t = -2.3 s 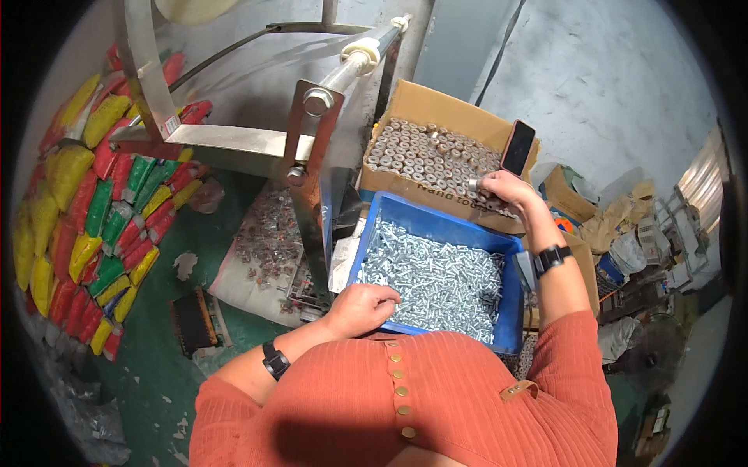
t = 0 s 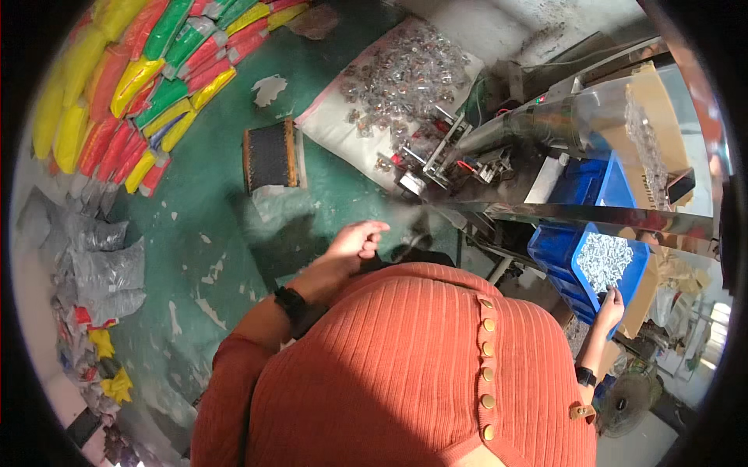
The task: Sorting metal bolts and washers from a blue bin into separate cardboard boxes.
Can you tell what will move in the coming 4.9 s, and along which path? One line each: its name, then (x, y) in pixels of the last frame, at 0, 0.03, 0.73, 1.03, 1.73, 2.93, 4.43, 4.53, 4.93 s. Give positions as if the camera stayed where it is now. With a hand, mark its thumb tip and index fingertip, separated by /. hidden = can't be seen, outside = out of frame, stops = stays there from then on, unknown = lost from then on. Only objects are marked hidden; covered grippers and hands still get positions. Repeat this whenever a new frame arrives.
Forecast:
handful of silver bolts: hidden hidden hidden hidden hidden (596, 279) (596, 269) (609, 277) (577, 257)
left hand: (374, 227)/(381, 227) (378, 229)/(386, 229) (346, 204)/(354, 203) (350, 193)/(360, 193) (367, 207)/(375, 207) (422, 207)/(427, 210) (590, 263)/(594, 264) stops
right hand: (612, 290)/(609, 287) (612, 290)/(609, 286) (611, 289)/(607, 286) (611, 286)/(609, 283) (610, 285)/(608, 284) (596, 280)/(600, 275) (603, 267)/(600, 264) (616, 266)/(610, 265) (580, 262)/(577, 257)

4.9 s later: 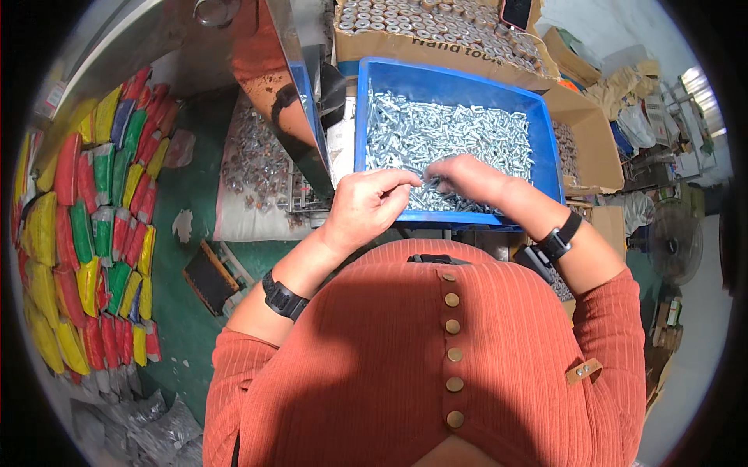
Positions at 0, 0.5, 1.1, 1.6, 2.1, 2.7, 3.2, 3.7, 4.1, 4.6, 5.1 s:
handful of silver bolts: (434, 181) (431, 180) (365, 76) hidden hidden hidden hidden hidden hidden hidden hidden
round metal spacers: hidden hidden hidden hidden hidden hidden (506, 172) (535, 154) (564, 137) (545, 96) (513, 43)
left hand: (404, 187)/(413, 181) (406, 184)/(415, 180) (406, 188)/(414, 184) (377, 175)/(385, 169) (366, 170)/(372, 166) (358, 180)/(364, 175) (358, 189)/(361, 184) (376, 183)/(381, 177) (380, 183)/(385, 177) (395, 179)/(399, 172) (402, 178)/(404, 173)
right hand: (441, 184)/(435, 181) (444, 184)/(441, 182) (370, 60)/(361, 56) (582, 176)/(572, 168) (533, 261)/(533, 259) (552, 160)/(549, 155) (510, 181)/(500, 173) (498, 173)/(495, 171) (565, 125)/(557, 125) (537, 71)/(536, 68) (506, 48)/(514, 49)

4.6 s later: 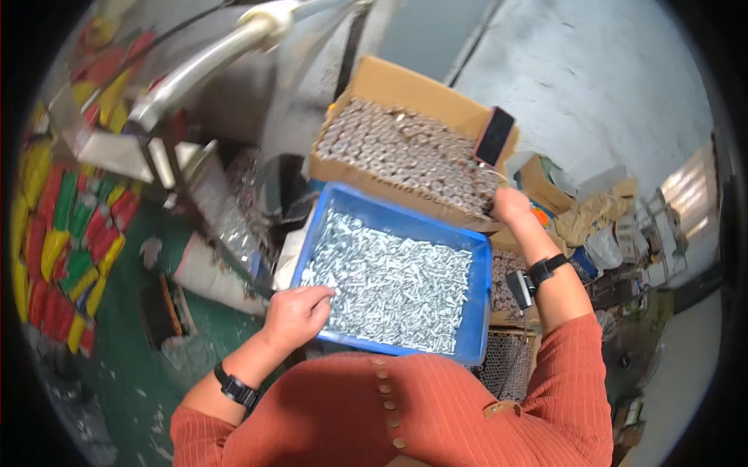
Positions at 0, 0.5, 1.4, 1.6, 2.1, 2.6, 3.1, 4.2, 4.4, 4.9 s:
round metal spacers: (497, 234) (474, 183) hidden hidden hidden hidden hidden hidden hidden hidden
handful of silver bolts: hidden hidden hidden hidden (421, 287) (378, 267) (374, 258) (399, 251) (373, 264) (395, 259)
left hand: (324, 299)/(329, 294) (330, 300)/(334, 295) (321, 292)/(324, 285) (317, 291)/(320, 283) (322, 288)/(326, 281) (330, 299)/(335, 293) (333, 304)/(340, 300) stops
right hand: (498, 208)/(499, 204) (465, 189)/(474, 188) (422, 314)/(417, 296) (422, 308)/(417, 302) (426, 289)/(421, 283) (379, 270)/(379, 267) (382, 265)/(382, 264) (388, 258)/(397, 258) (373, 269)/(383, 266) (388, 260)/(391, 264)

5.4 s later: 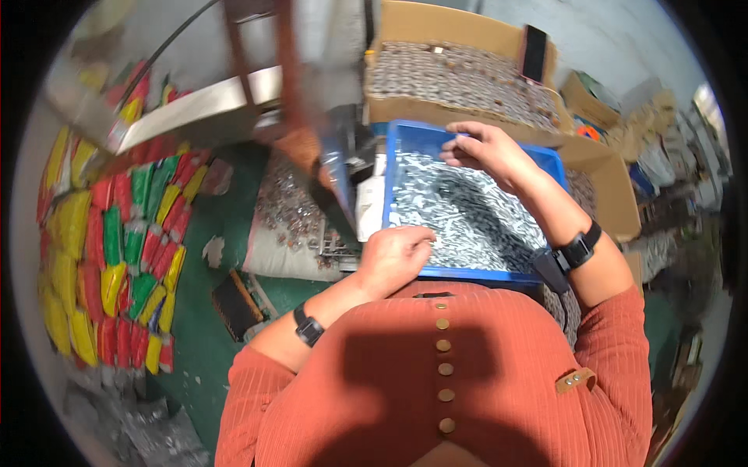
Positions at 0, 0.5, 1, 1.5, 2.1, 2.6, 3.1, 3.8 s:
round metal spacers: hidden hidden hidden hidden hidden (549, 224) (464, 80) hidden
left hand: (427, 243)/(432, 236) (398, 225)/(405, 221) (396, 227)/(401, 223) (387, 231)/(392, 227) (395, 236)/(399, 232) (407, 236)/(410, 230) (421, 234)/(424, 228) (437, 233)/(433, 234)
right hand: (461, 137)/(451, 132) (569, 303)/(567, 304) (539, 337)/(544, 326) (566, 211)/(563, 203) (523, 232)/(522, 227) (541, 212)/(541, 214) (460, 77)/(462, 80) (359, 61)/(373, 66)

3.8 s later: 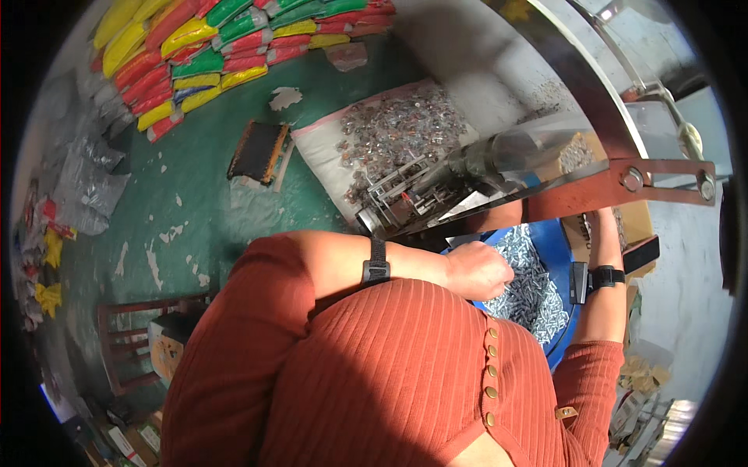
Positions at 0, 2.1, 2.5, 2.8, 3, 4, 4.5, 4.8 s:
handful of silver bolts: hidden (535, 289) (508, 252) (536, 270) (531, 242) hidden hidden hidden
left hand: (499, 285)/(494, 282) (494, 269)/(497, 267) (496, 276)/(499, 274) (498, 283)/(493, 280) (494, 281)/(496, 280) (481, 251)/(485, 252) (466, 241)/(468, 241) (462, 242)/(464, 241)
right hand: (554, 123)/(553, 134) (539, 286)/(533, 286) (511, 259)/(513, 256) (533, 267)/(531, 272) (533, 231)/(526, 240) (470, 401)/(473, 398) (544, 397)/(540, 391) (523, 336)/(523, 328)

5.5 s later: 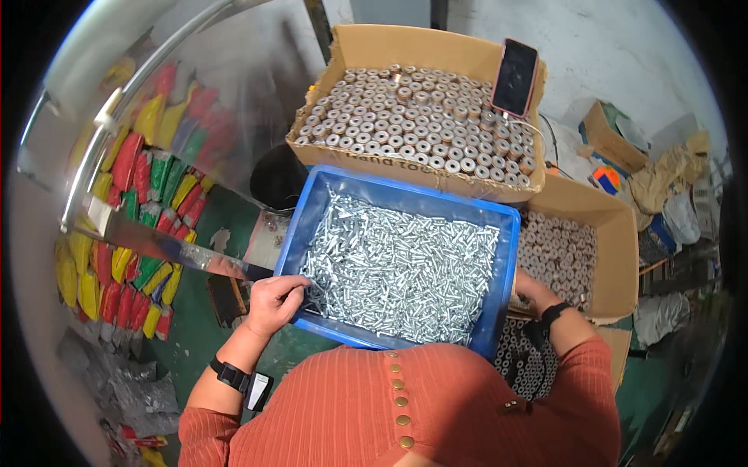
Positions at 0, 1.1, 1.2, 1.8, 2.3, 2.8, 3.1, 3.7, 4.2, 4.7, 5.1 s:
round metal spacers: hidden (533, 283) (547, 259) (357, 122) hidden hidden hidden hidden hidden hidden hidden
handful of silver bolts: hidden hidden hidden hidden hidden hidden hidden (435, 283) (438, 251) (393, 213) (323, 188)
left hand: (301, 286)/(307, 281) (309, 286)/(315, 280) (308, 288)/(313, 282) (322, 292)/(330, 286) (322, 291)/(329, 287) (314, 288)/(321, 281) (309, 281)/(315, 274) (307, 280)/(313, 272) (314, 285)/(320, 278) (321, 294)/(322, 292) (320, 295)/(328, 289)
right hand: (492, 280)/(490, 274) (524, 261)/(524, 268) (553, 245)/(546, 253) (355, 125)/(353, 111) (311, 137)/(323, 131) (401, 236)/(403, 216) (443, 309)/(433, 284) (435, 287)/(437, 284) (431, 234)/(428, 242) (385, 215)/(399, 211) (314, 177)/(323, 187)

